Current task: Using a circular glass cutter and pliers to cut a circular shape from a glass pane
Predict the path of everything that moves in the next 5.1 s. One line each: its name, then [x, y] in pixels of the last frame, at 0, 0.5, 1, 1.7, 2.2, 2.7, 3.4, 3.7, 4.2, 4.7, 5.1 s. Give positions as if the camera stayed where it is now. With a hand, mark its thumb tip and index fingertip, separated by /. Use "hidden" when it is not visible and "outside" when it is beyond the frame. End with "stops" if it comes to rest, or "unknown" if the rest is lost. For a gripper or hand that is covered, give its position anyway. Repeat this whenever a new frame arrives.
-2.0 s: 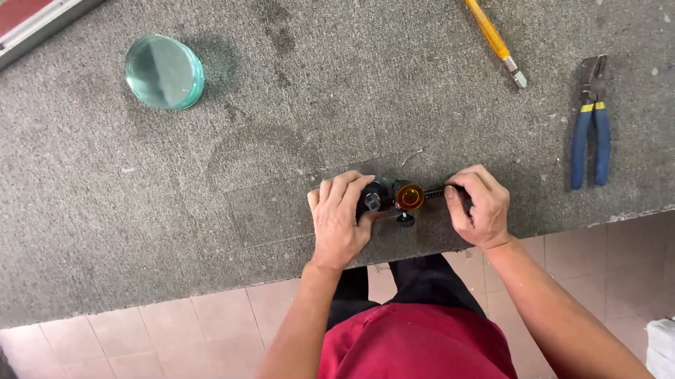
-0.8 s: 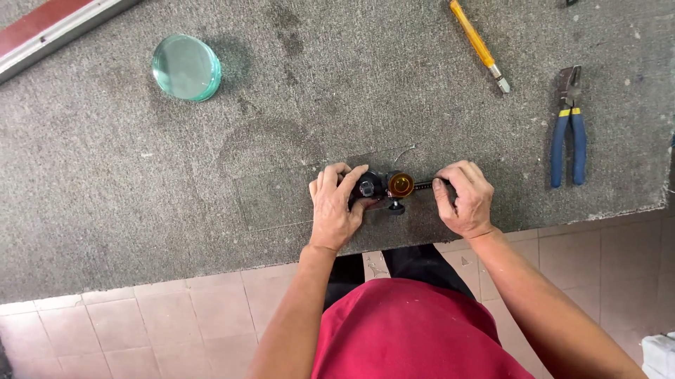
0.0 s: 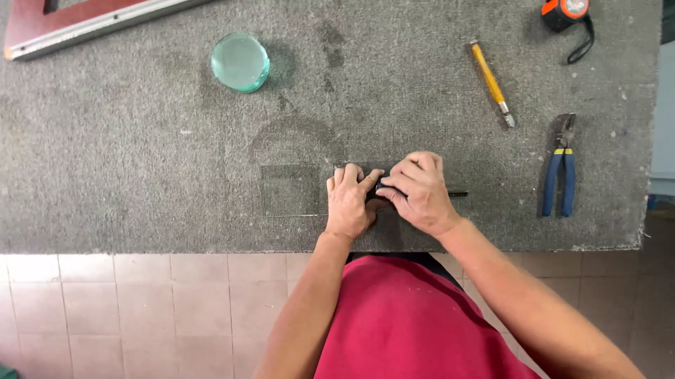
black circular glass cutter with amber knob: [388, 191] [399, 196] [406, 190] [376, 211] [361, 211] [370, 178] [405, 192] [405, 194] [397, 201] [413, 194] [333, 94]
yellow pen-style glass cutter: [491, 83] [491, 83] [491, 83] [491, 83] [491, 83] [491, 83] [491, 83] [491, 83] [491, 83] [493, 80] [479, 120]
left hand: [378, 205]/[381, 174] [384, 206]/[378, 177] [278, 188]/[230, 177] [280, 185]/[233, 169] [280, 183]/[231, 171] [283, 180]/[222, 173] [279, 186]/[234, 174] [280, 186]/[238, 175] [385, 207]/[378, 174] [405, 201]/[393, 185] [333, 104]/[321, 109]
right hand: [375, 189]/[385, 183] [372, 169]/[384, 178] [424, 188]/[428, 189] [366, 220]/[370, 250] [357, 225]/[339, 189] [340, 169]/[358, 117] [420, 198]/[458, 184] [419, 203]/[456, 184] [374, 190]/[381, 179] [468, 99]/[491, 90] [479, 132]/[484, 131]

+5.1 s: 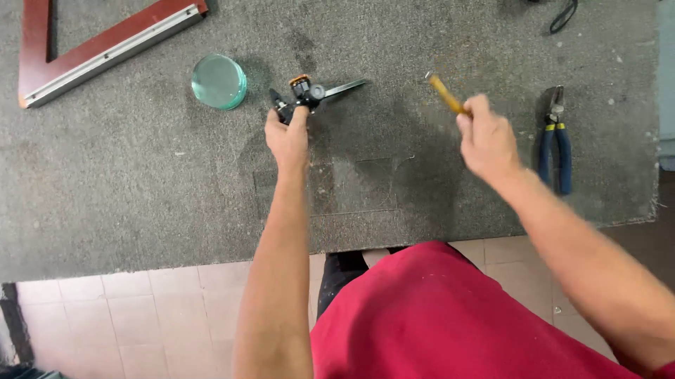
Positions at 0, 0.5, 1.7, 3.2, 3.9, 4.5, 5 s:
yellow pen-style glass cutter: [457, 106] [388, 203] [397, 232] [394, 244] [436, 239] [421, 214] [435, 206]
clear glass pane strip: [332, 189] [321, 189] [349, 182] [351, 182] [361, 187] [374, 183] [350, 191]
left hand: [306, 110]/[296, 117] [258, 186]/[234, 188] [303, 201]/[277, 196] [309, 200]/[285, 198] [314, 185]/[291, 191] [309, 186]/[311, 193] [309, 185]/[311, 192]
right hand: [457, 119]/[462, 118] [391, 210]/[396, 206] [380, 216]/[379, 220] [378, 227]/[385, 234] [416, 226]/[409, 240] [400, 194]/[402, 216] [411, 188]/[413, 210]

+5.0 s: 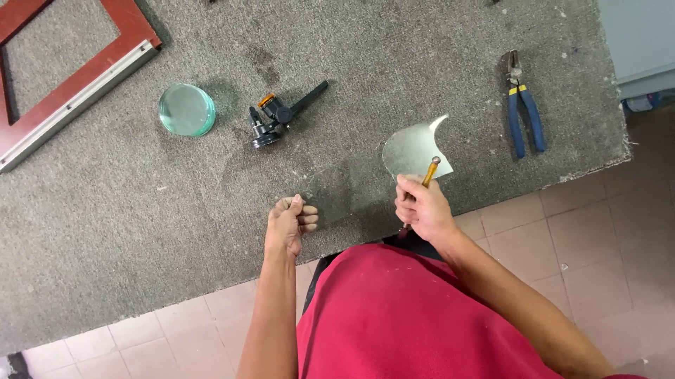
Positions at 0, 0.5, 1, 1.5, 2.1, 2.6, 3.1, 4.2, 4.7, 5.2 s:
yellow pen-style glass cutter: [422, 189] [433, 202] [462, 95] [458, 77] stops
blue-handled pliers: [520, 101] [520, 101] [520, 101] [514, 101] [454, 271] [438, 260] [445, 260] [472, 247] [459, 273] [455, 256]
clear glass pane strip: [337, 192] [309, 190] stops
round clear glass piece: [412, 154] [408, 175] [395, 185] [409, 187] [423, 201] [424, 200] [428, 199] [443, 196] [444, 189] [419, 204]
left hand: [296, 194]/[300, 201] [356, 178]/[349, 181] [390, 183]/[390, 182] [401, 194]/[398, 194] [411, 204]/[391, 206] [415, 208]/[398, 207] [422, 208]/[400, 203] [434, 205]/[420, 180] [437, 193]/[429, 179] [420, 196]/[406, 166]
right hand: [394, 177]/[401, 197] [405, 200]/[421, 214] [458, 107]/[460, 88] [511, 139]/[531, 128] [452, 293]/[446, 286] [437, 281]/[432, 275] [449, 277]/[446, 275] [474, 267]/[470, 267] [465, 299]/[459, 286] [459, 280]/[448, 266]

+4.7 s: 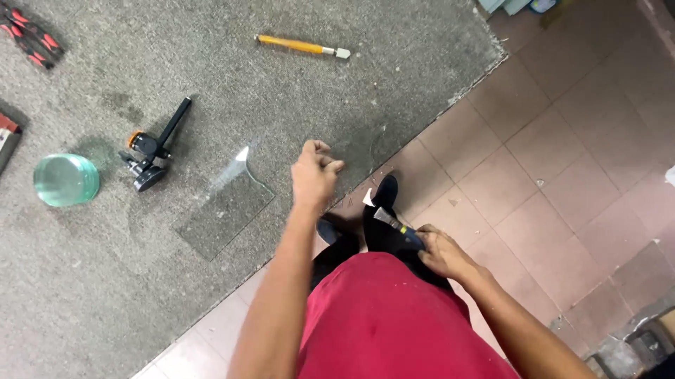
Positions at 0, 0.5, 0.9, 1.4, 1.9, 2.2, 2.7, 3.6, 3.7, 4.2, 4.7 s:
blue-handled pliers: [405, 231] [383, 216] [381, 214] [427, 218] [420, 202] [392, 205] [382, 217] [378, 215] [379, 217] [391, 215] [456, 99]
round clear glass piece: [346, 156] [330, 180] [328, 176] [325, 195] [327, 181] [326, 179] [328, 181] [328, 182] [327, 182] [331, 180] [147, 214]
left hand: [341, 163]/[327, 152] [329, 172]/[300, 148] [329, 169]/[300, 149] [330, 182]/[305, 166] [332, 181]/[321, 162] [331, 174]/[302, 153] [333, 182]/[307, 164] [333, 182]/[306, 163] [333, 182]/[306, 163] [334, 180]/[306, 165] [169, 210]/[157, 201]
right hand: [419, 253]/[411, 243] [395, 238]/[383, 228] [392, 231]/[387, 231] [431, 240]/[430, 239] [442, 218]/[427, 214] [405, 223]/[395, 213] [395, 239]/[391, 236] [395, 235]/[393, 237] [395, 236]/[393, 238] [403, 235]/[397, 223] [455, 125]/[458, 110]

